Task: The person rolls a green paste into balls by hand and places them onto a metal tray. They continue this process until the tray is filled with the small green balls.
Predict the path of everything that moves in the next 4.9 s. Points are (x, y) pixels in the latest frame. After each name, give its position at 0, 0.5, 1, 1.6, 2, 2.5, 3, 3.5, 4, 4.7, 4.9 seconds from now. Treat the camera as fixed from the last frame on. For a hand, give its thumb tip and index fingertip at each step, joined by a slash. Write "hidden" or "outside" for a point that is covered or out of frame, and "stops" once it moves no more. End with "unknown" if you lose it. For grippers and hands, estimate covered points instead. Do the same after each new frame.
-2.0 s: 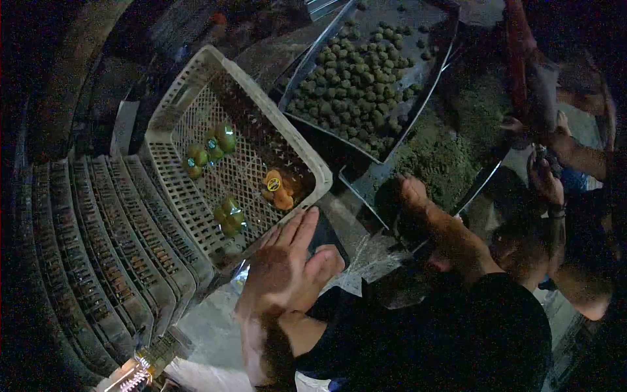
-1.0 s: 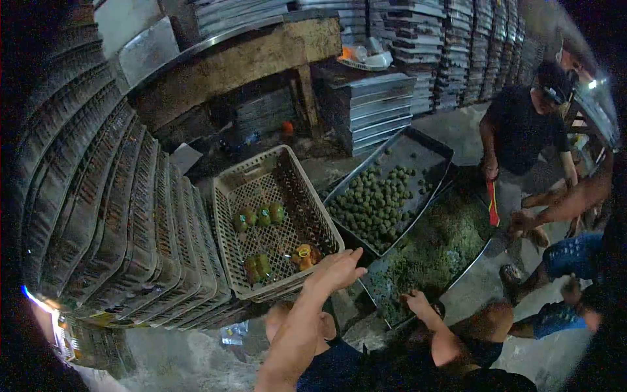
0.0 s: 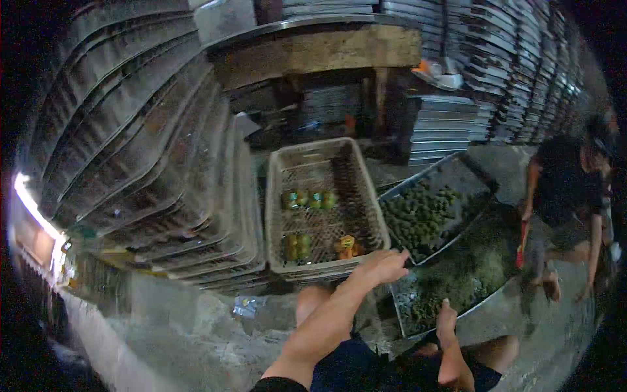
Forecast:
left hand: (406, 272)/(405, 253) (401, 267)/(397, 261) (401, 268)/(399, 250) (401, 270)/(401, 249) (401, 266)/(401, 246) (398, 270)/(400, 246) (402, 263)/(403, 244) (399, 257)/(397, 240) stops
right hand: (443, 301)/(440, 311) (447, 285)/(444, 298) (451, 287)/(443, 294) (421, 310)/(416, 316) (435, 289)/(435, 287) (413, 303)/(414, 304) (428, 294)/(425, 298) (427, 309)/(434, 308) (434, 302)/(434, 305) (432, 303)/(437, 308) (438, 297)/(442, 305)

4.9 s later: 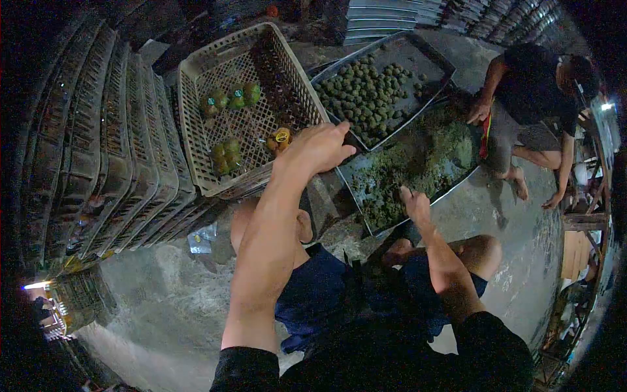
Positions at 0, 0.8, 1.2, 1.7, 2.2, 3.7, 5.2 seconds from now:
green paste ball: hidden hidden hidden hidden hidden (394, 195) (406, 201)
left hand: (352, 150)/(342, 125) (356, 149)/(346, 133) (360, 155)/(351, 130) (355, 161)/(351, 136) (348, 168)/(346, 139) (351, 137)/(344, 113) (355, 146)/(346, 122)
right hand: (403, 188)/(409, 197) (421, 181)/(413, 185) (406, 172)/(402, 186) (384, 207)/(380, 210) (371, 207)/(370, 199) (392, 196)/(394, 195) (400, 199)/(402, 203)

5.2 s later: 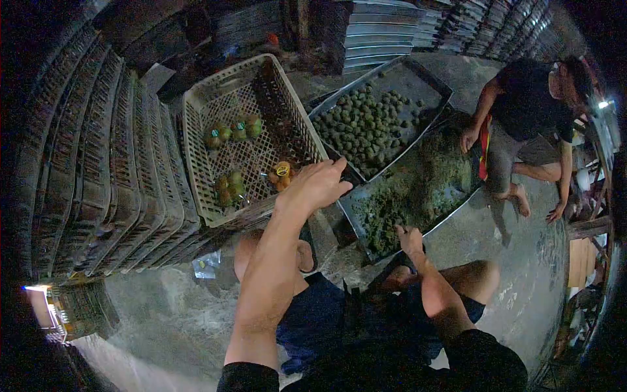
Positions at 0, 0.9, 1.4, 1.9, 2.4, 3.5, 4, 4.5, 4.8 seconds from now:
green paste ball: (405, 229) (406, 229) (392, 234) (395, 203) hidden hidden hidden hidden hidden
green paste ball: hidden hidden hidden hidden hidden (399, 228) (395, 233) (402, 242) (402, 240)
left hand: (347, 185)/(339, 161) (349, 187)/(341, 165) (348, 196)/(343, 170) (344, 202)/(343, 174) (341, 195)/(338, 167) (344, 200)/(336, 175) (341, 199)/(333, 173) (345, 202)/(338, 177) (350, 204)/(343, 179)
right hand: (398, 228)/(401, 232) (410, 215)/(404, 222) (393, 220)/(390, 224) (396, 195)/(391, 199) (379, 230)/(379, 222) (392, 233)/(394, 229) (389, 232)/(393, 230) (398, 228)/(397, 235) (400, 221)/(401, 224)

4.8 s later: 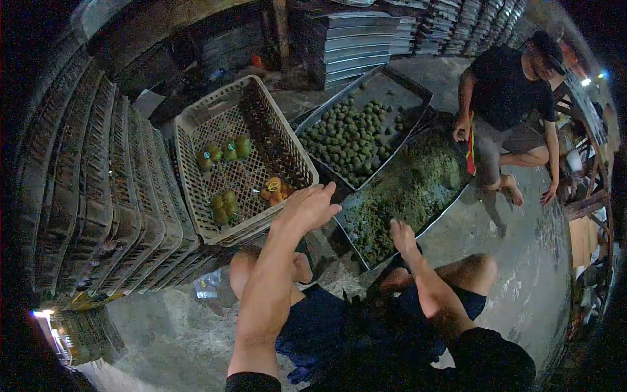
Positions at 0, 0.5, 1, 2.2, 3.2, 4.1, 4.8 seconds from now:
left hand: (337, 209)/(330, 186) (339, 208)/(332, 184) (339, 210)/(333, 187) (337, 208)/(333, 184) (350, 202)/(346, 177) (334, 208)/(325, 181) (309, 227)/(301, 201)
right hand: (391, 224)/(393, 227) (400, 220)/(399, 231) (398, 220)/(392, 229) (362, 239)/(361, 228) (375, 235)/(379, 237) (388, 235)/(385, 237) (382, 239)/(389, 232)

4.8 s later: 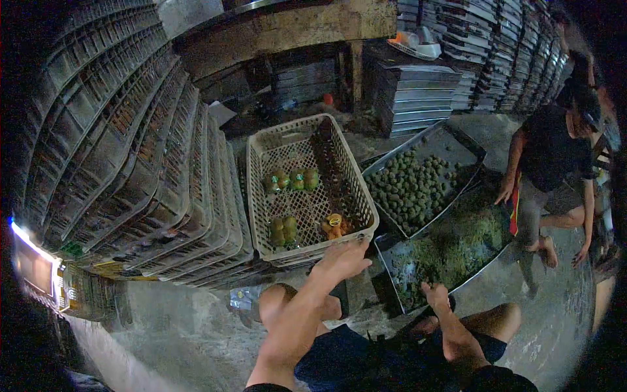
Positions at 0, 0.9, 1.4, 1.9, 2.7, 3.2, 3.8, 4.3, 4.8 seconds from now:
green paste ball: (429, 287) (446, 282) (428, 287) (436, 215) hidden hidden hidden hidden hidden
green paste ball: hidden hidden hidden hidden hidden (423, 281) (429, 289) (434, 291) (431, 285)
left hand: (368, 262)/(364, 238) (407, 253)/(405, 230) (398, 254)/(398, 232) (399, 247)/(401, 224) (388, 252)/(391, 228) (402, 245)/(402, 224) (403, 248)/(400, 226) (393, 251)/(390, 232) (393, 251)/(389, 231)
right hand: (423, 286)/(431, 281) (453, 270)/(449, 274) (435, 273)/(429, 277) (440, 236)/(433, 238) (399, 282)/(400, 274) (418, 279)/(419, 281) (430, 280)/(427, 282) (436, 279)/(433, 280) (426, 283)/(428, 286)

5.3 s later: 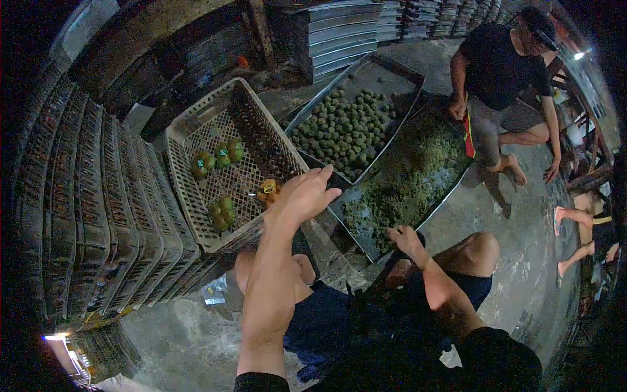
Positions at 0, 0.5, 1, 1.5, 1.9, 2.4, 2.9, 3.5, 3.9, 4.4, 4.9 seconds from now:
left hand: (337, 192)/(326, 166) (336, 198)/(327, 171) (329, 204)/(321, 180) (337, 204)/(330, 177) (337, 204)/(332, 179) (333, 201)/(329, 176) (331, 204)/(326, 178) (340, 193)/(334, 170) (339, 198)/(331, 173) (335, 202)/(326, 176) (327, 203)/(318, 181)
right hand: (388, 232)/(392, 226) (389, 230)/(396, 231) (397, 212)/(392, 223) (385, 210)/(384, 223) (378, 227)/(376, 222) (381, 247)/(383, 246) (379, 254)/(380, 254) (380, 227)/(384, 223) (387, 226)/(392, 229) (399, 219)/(397, 230) (394, 222)/(393, 228)

